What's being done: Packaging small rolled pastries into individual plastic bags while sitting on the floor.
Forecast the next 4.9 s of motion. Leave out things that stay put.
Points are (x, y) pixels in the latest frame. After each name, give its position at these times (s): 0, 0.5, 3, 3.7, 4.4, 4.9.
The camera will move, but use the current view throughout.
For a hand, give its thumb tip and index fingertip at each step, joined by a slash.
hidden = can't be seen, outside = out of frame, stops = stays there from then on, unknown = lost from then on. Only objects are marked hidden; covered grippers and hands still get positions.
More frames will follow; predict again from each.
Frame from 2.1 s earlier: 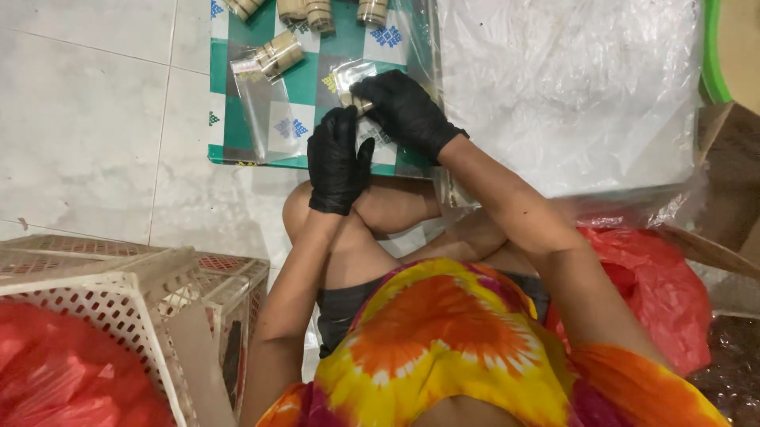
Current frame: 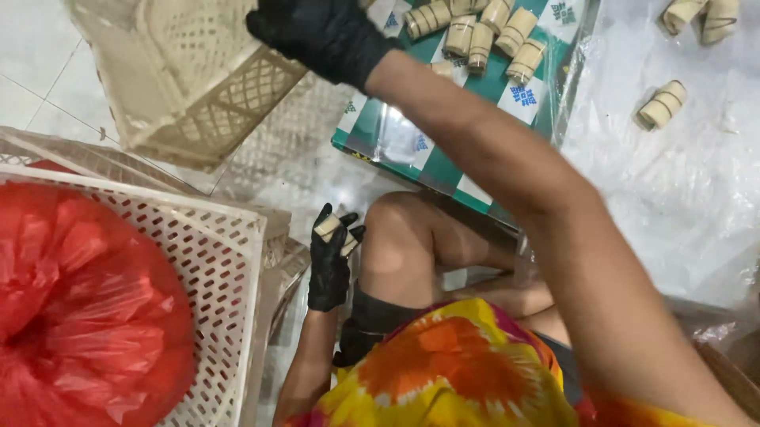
wrapped rolled pastry: (336, 234) (352, 192) (230, 60) hidden hidden hidden
bunch of wrapped rolled pastries: (477, 30) (477, 30) (463, 28) (259, 7) (282, 59) (282, 59)
striped rolled pastry: (661, 104) (661, 104) (661, 104) (661, 104) (661, 104) (643, 129)
left hand: (346, 230)/(330, 206) (370, 195)/(348, 173) (430, 64)/outside (244, 21)/outside (457, 208)/(477, 190) (465, 215)/(477, 197)

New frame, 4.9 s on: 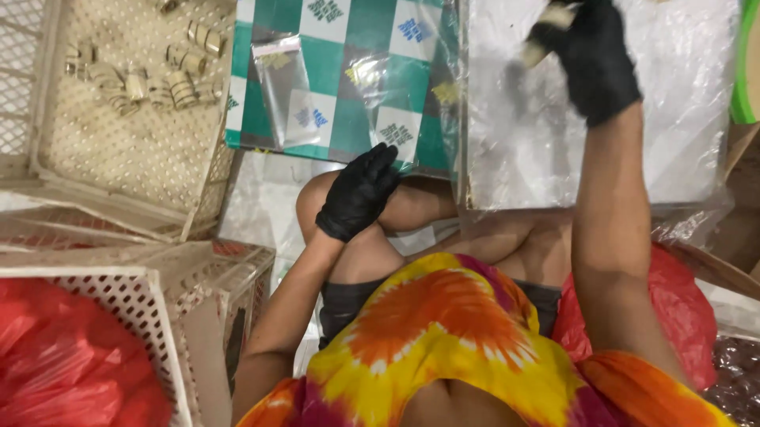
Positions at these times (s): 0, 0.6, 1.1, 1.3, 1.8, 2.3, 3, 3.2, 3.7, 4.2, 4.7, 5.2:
striped rolled pastry: (546, 32) (387, 135) (390, 137) (409, 122) (413, 153) (406, 160) (417, 174) (411, 171) (429, 127) (392, 136) (392, 133) (388, 128)
clear plastic wrapper: (382, 101) (382, 101) (382, 101) (382, 101) (382, 101) (382, 101) (382, 101) (382, 101) (382, 101) (376, 108) (377, 104) (380, 118)
left hand: (392, 178)/(395, 157) (392, 180)/(395, 172) (412, 196)/(404, 155) (407, 188)/(397, 155) (406, 162)/(392, 123) (409, 169)/(383, 134) (403, 177)/(392, 139) (397, 167)/(385, 134) (404, 183)/(399, 162) (390, 181)/(402, 160) (382, 123)/(382, 115) (386, 139)/(368, 85)
right hand: (542, 34)/(554, 5) (384, 151)/(384, 122) (386, 152)/(386, 127) (413, 124)/(400, 106) (431, 141)/(429, 117) (419, 177)/(427, 165) (429, 170)/(442, 130) (436, 161)/(453, 122) (420, 145)/(417, 110) (389, 153)/(388, 122) (400, 130)/(392, 102) (392, 133)/(388, 115)

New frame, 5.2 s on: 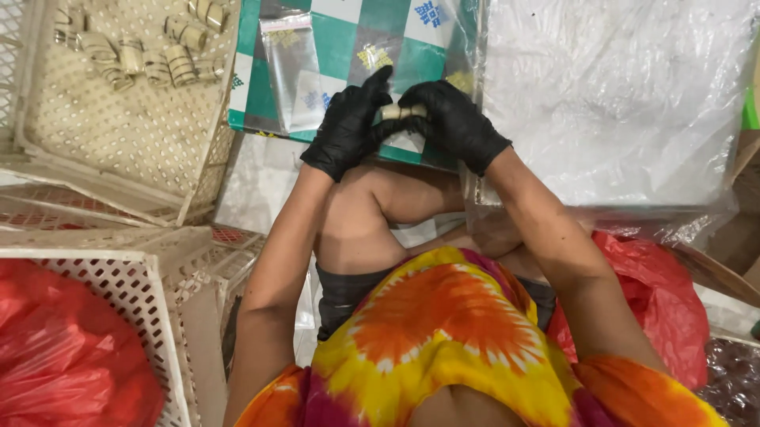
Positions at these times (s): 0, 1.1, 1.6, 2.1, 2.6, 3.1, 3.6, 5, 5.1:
striped rolled pastry: hidden hidden (455, 50) (400, 114) (404, 114) (396, 99) (342, 23) outside outside
stack of clear plastic bags: (293, 72) (293, 72) (293, 72) (293, 72) (293, 72) (293, 72) (290, 66) (385, 104) (353, 83)
clear plastic bag: hidden hidden hidden hidden hidden hidden hidden (425, 122) (435, 105)
left hand: (400, 124)/(387, 65) (412, 187)/(416, 169) (402, 160)/(395, 141) (394, 156)/(392, 136) (391, 104)/(390, 90) (388, 107)/(376, 54) (292, 67)/(259, 43) (369, 103)/(369, 85) (340, 80)/(343, 67)
right hand: (408, 118)/(405, 99) outside (463, 41)/(454, 9) (396, 128)/(392, 98) (412, 112)/(404, 82) (401, 102)/(398, 85) (350, 30)/(343, 8) (434, 117)/(438, 115) (434, 118)/(438, 117)

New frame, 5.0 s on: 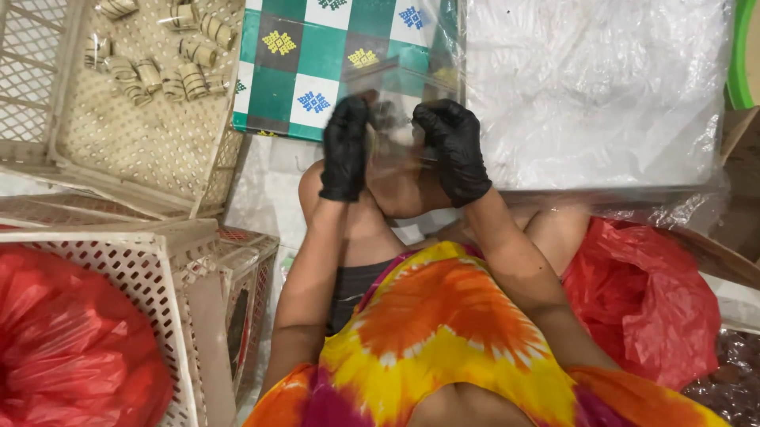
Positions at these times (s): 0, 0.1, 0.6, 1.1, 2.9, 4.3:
plastic-covered white tray: (594, 89) (594, 89) (594, 89) (594, 89) (594, 89) (603, 152)
stack of clear plastic bags: (370, 104) (342, 89) (310, 82) stops
clear plastic bag: (410, 119) (417, 101) (424, 137) (435, 118) (387, 88) (371, 78)
left hand: (356, 105)/(356, 89) (329, 87)/(332, 76) (401, 144)/(396, 112) (423, 141)/(417, 108) (366, 89)/(354, 42) (458, 191)/(470, 170)
right hand: (417, 112)/(421, 111) (417, 114)/(421, 112) (427, 138)/(438, 124) (446, 133)/(461, 113) outside outside

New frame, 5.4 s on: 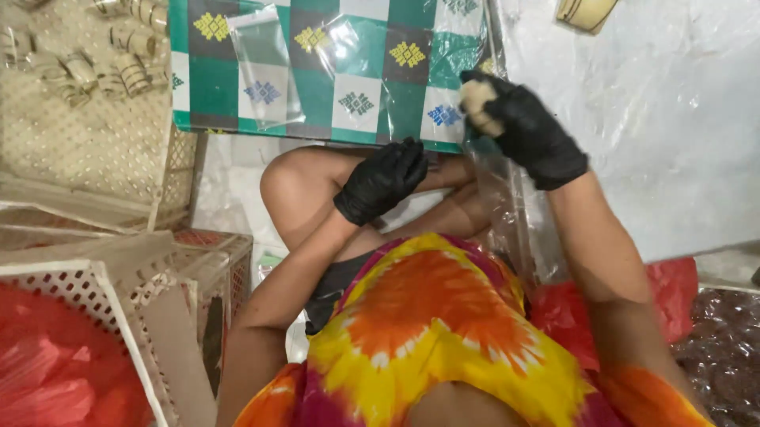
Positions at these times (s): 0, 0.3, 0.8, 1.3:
striped rolled pastry: (480, 104) (414, 125) (427, 131) (409, 132)
left hand: (413, 170)/(421, 155) (414, 166)/(424, 158) (420, 130)/(424, 113) (407, 114)/(409, 105)
right hand: (482, 104)/(460, 74) (416, 143)/(411, 107) (419, 128)/(414, 113) (423, 142)/(414, 123)

